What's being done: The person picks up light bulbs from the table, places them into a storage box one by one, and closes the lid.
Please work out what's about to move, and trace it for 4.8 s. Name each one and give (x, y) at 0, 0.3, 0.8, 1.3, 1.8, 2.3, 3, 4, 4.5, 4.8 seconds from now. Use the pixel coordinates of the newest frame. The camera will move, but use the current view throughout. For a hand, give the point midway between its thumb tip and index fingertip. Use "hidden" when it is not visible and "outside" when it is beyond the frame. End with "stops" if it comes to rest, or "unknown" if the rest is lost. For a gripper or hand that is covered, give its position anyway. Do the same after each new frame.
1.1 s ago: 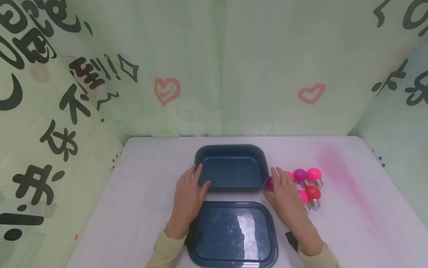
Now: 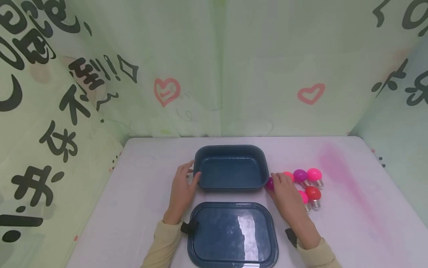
purple light bulb: (270, 183) (270, 183) (270, 183) (270, 183) (271, 182) (273, 179) (273, 170) (245, 163) (227, 167) (222, 168)
right hand: (274, 185) (274, 186) (274, 187) (274, 186) (274, 185) (276, 181) (277, 171) (249, 163) (233, 167) (227, 168)

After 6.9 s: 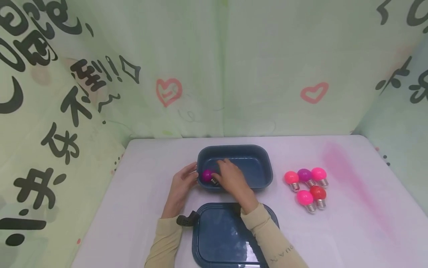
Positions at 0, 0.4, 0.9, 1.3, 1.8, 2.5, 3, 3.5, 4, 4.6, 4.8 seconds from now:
right hand: (220, 168) (222, 166) (229, 166) (240, 166) (255, 169) (271, 170) (282, 172) (289, 173) stops

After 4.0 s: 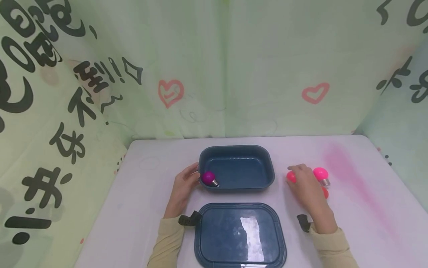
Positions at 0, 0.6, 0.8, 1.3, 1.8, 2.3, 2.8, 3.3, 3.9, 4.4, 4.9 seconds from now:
coral red light bulb: (292, 177) (291, 176) (291, 177) (288, 177) (285, 176) (284, 175) (282, 169) (279, 166) (266, 164) (254, 166) (252, 169)
right hand: (292, 175) (292, 176) (293, 176) (291, 176) (287, 176) (285, 175) (284, 170) (281, 167) (269, 165) (260, 165) (257, 168)

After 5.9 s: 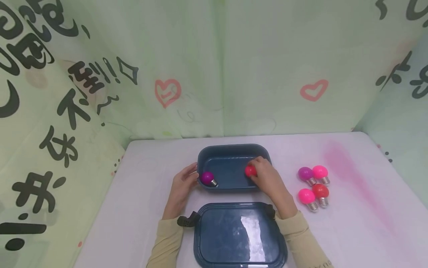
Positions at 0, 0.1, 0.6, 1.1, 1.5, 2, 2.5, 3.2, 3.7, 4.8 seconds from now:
right hand: (256, 169) (256, 169) (259, 169) (267, 170) (274, 174) (285, 178) (293, 183) (300, 188) (303, 193) (304, 194)

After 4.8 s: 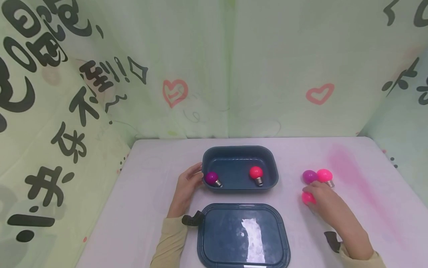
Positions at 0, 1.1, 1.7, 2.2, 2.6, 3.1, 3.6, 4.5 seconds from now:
pink light bulb: (308, 197) (294, 181) (282, 176) (273, 173) (266, 171) (258, 170) (251, 171) (251, 174)
right hand: (309, 198) (295, 183) (284, 179) (275, 174) (268, 172) (262, 169) (255, 170) (255, 172)

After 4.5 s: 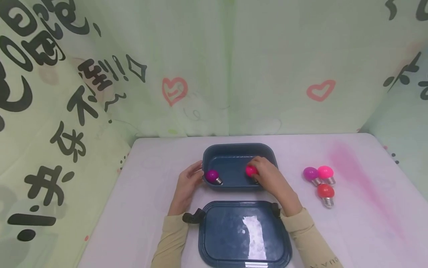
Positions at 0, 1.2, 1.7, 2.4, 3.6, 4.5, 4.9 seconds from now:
right hand: (255, 170) (266, 165) (278, 166) (295, 167) (308, 171) (307, 172) (304, 170)

